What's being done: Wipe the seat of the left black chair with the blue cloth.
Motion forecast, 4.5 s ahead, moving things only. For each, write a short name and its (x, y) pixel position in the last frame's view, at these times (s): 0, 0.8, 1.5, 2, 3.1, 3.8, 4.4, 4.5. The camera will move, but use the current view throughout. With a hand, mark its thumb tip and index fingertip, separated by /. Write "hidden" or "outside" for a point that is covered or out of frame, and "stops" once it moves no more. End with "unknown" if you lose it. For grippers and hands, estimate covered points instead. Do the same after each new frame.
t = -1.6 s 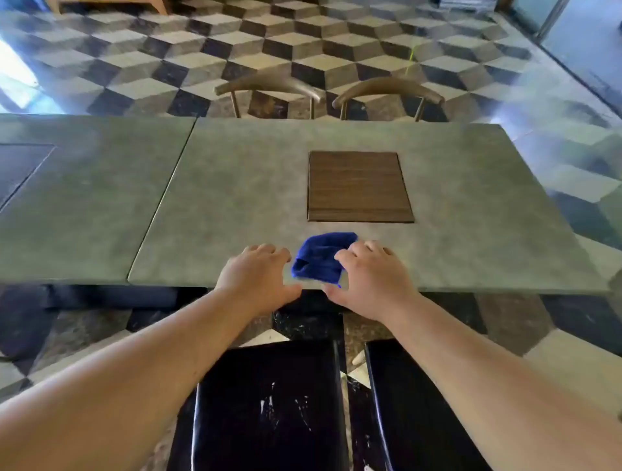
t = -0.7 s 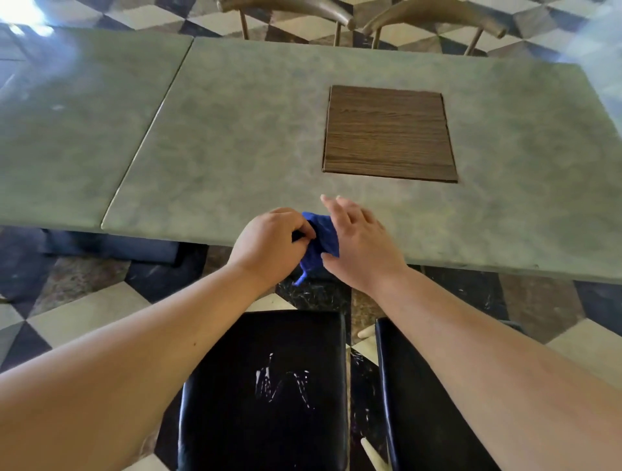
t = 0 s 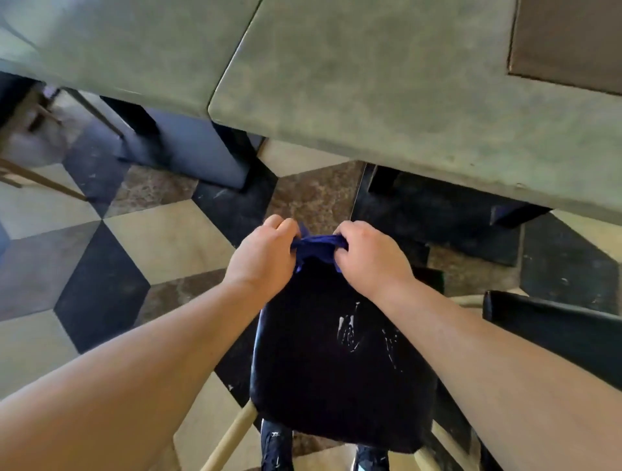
blue cloth: (317, 249) (279, 261) (398, 275) (284, 275) (314, 276) (409, 285) (305, 322) (308, 320)
left hand: (293, 252)/(292, 242) (282, 302)/(263, 299) (281, 300)/(261, 299) (278, 307)/(261, 306) (282, 301)/(262, 300) stops
right hand: (336, 247)/(336, 244) (284, 276)/(283, 251) (413, 292)/(415, 280) (290, 295)/(290, 281) (318, 292)/(318, 284) (422, 305)/(421, 295) (311, 348)/(306, 338) (323, 339)/(319, 332)

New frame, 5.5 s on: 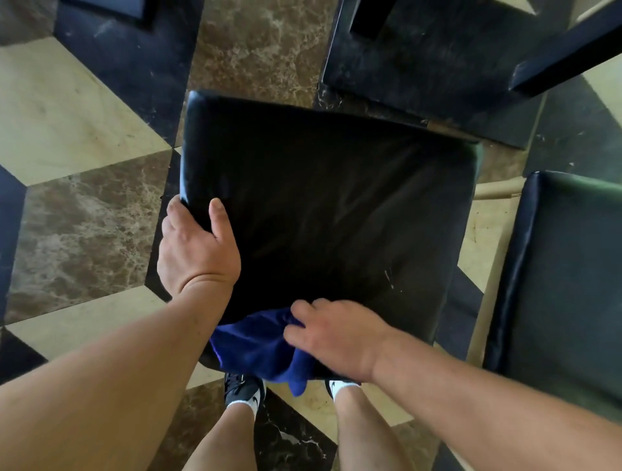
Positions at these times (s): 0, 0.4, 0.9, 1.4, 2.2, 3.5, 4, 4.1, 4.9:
blue cloth: (264, 347) (373, 158) (346, 357) (422, 171) (318, 180) (318, 162) (272, 189) (301, 157) (286, 225)
left hand: (211, 198)/(177, 198) (210, 199)/(179, 206) (210, 198)/(175, 201) (208, 198)/(174, 203) (207, 198)/(182, 210) (194, 194)/(189, 219) (198, 197)/(189, 219) (200, 194)/(198, 214) (192, 203)/(191, 227)
right hand: (317, 342)/(307, 335) (417, 164)/(412, 155) (404, 349)/(394, 341) (459, 199)/(455, 188) (355, 170)/(350, 158) (355, 175)/(352, 165) (320, 201)/(318, 193) (339, 152)/(340, 143) (342, 227)/(333, 214)

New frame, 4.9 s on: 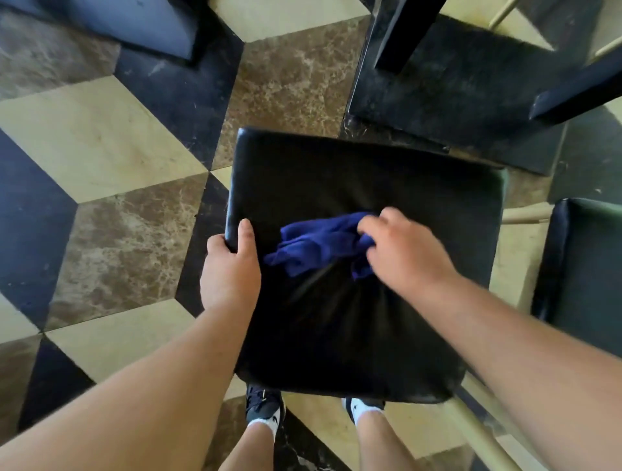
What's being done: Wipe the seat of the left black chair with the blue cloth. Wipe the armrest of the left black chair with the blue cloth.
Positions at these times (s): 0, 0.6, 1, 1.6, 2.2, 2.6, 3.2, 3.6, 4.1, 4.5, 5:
blue cloth: (323, 244) (287, 295) (271, 298) outside outside outside outside outside outside outside outside
left hand: (239, 222)/(234, 243) (241, 222)/(227, 246) (192, 316)/(194, 301) outside outside outside outside outside outside outside outside
right hand: (376, 247)/(367, 235) (313, 328)/(304, 315) (283, 346)/(294, 351) outside outside outside outside outside outside outside outside

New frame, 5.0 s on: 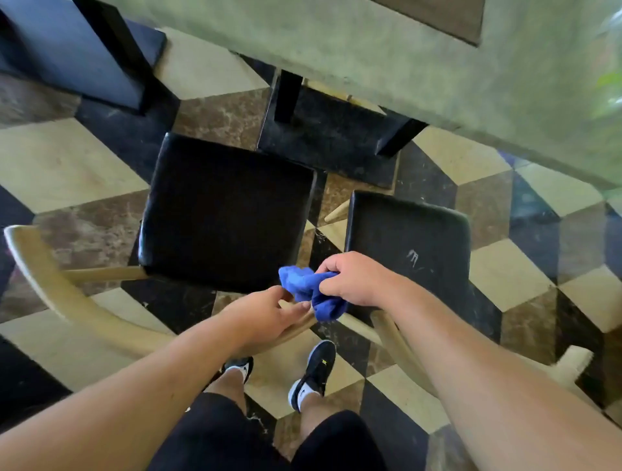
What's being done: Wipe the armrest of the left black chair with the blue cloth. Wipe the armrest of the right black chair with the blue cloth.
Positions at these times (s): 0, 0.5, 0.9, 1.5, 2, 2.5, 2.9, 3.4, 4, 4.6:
blue cloth: (314, 289) (421, 319) (492, 392) (555, 377) (403, 323) (372, 322) (451, 370) (550, 361) (479, 335) (542, 351)
left hand: (312, 304)/(290, 303) (384, 315)/(386, 298) (431, 350)/(399, 331) (427, 348)/(402, 335) (386, 316)/(389, 306) (389, 316)/(391, 309) (417, 345)/(402, 321) (477, 392)/(469, 382) (466, 380)/(441, 389) (446, 364)/(425, 363)
right hand: (327, 289)/(319, 290) (422, 335)/(430, 324) (502, 414)/(506, 406) (556, 393)/(557, 389) (405, 332)/(396, 332) (372, 320)/(373, 328) (457, 382)/(462, 382) (561, 366)/(562, 363) (491, 341)/(489, 339) (529, 341)/(537, 348)

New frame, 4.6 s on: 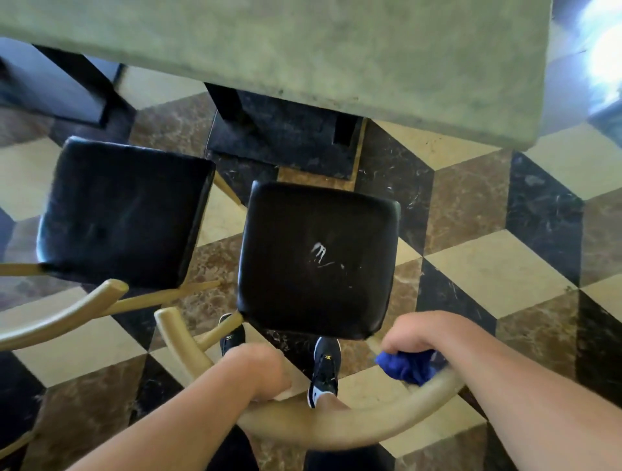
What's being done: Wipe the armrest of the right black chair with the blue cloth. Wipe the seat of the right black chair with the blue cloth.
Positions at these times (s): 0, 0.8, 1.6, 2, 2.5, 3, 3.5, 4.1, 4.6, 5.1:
blue cloth: (408, 364) (331, 213) (250, 197) (362, 203) (268, 202) (374, 206) (266, 210) (371, 216) (281, 228) (367, 213)
left hand: (284, 373)/(272, 371) (273, 242)/(254, 217) (268, 246)/(248, 229) (273, 243)/(251, 223) stops
right hand: (395, 351)/(403, 360) (338, 211)/(333, 215) (253, 207)/(247, 198) (359, 210)/(364, 204) (268, 212)/(267, 203) (372, 214)/(377, 207) (259, 217)/(260, 210) (366, 222)/(373, 217) (279, 239)/(280, 230) (364, 219)/(370, 213)

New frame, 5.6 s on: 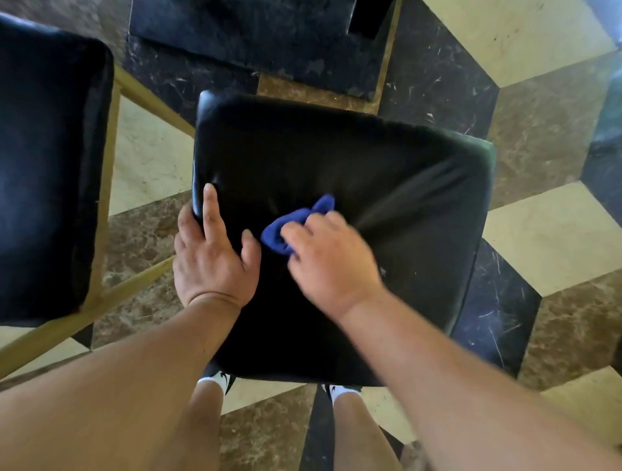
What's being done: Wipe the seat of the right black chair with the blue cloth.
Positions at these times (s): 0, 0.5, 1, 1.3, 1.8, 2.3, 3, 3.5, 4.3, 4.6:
blue cloth: (293, 225) (314, 265) (373, 152) (332, 301) (423, 153) (376, 357) (406, 330) (471, 184) (270, 315) (234, 219)
left hand: (247, 231)/(205, 188) (246, 230)/(203, 187) (246, 231)/(205, 187) (246, 230)/(202, 188) (246, 230)/(205, 186) (246, 230)/(207, 185) (246, 231)/(205, 188) (244, 230)/(202, 188) (245, 229)/(210, 182) (216, 190)/(231, 210)
right hand: (299, 253)/(296, 241) (323, 293)/(321, 287) (382, 172)/(376, 159) (348, 325)/(345, 321) (431, 172)/(424, 160) (403, 373)/(401, 378) (419, 363)/(414, 351) (473, 203)/(475, 187) (274, 340)/(267, 322) (223, 245)/(228, 232)

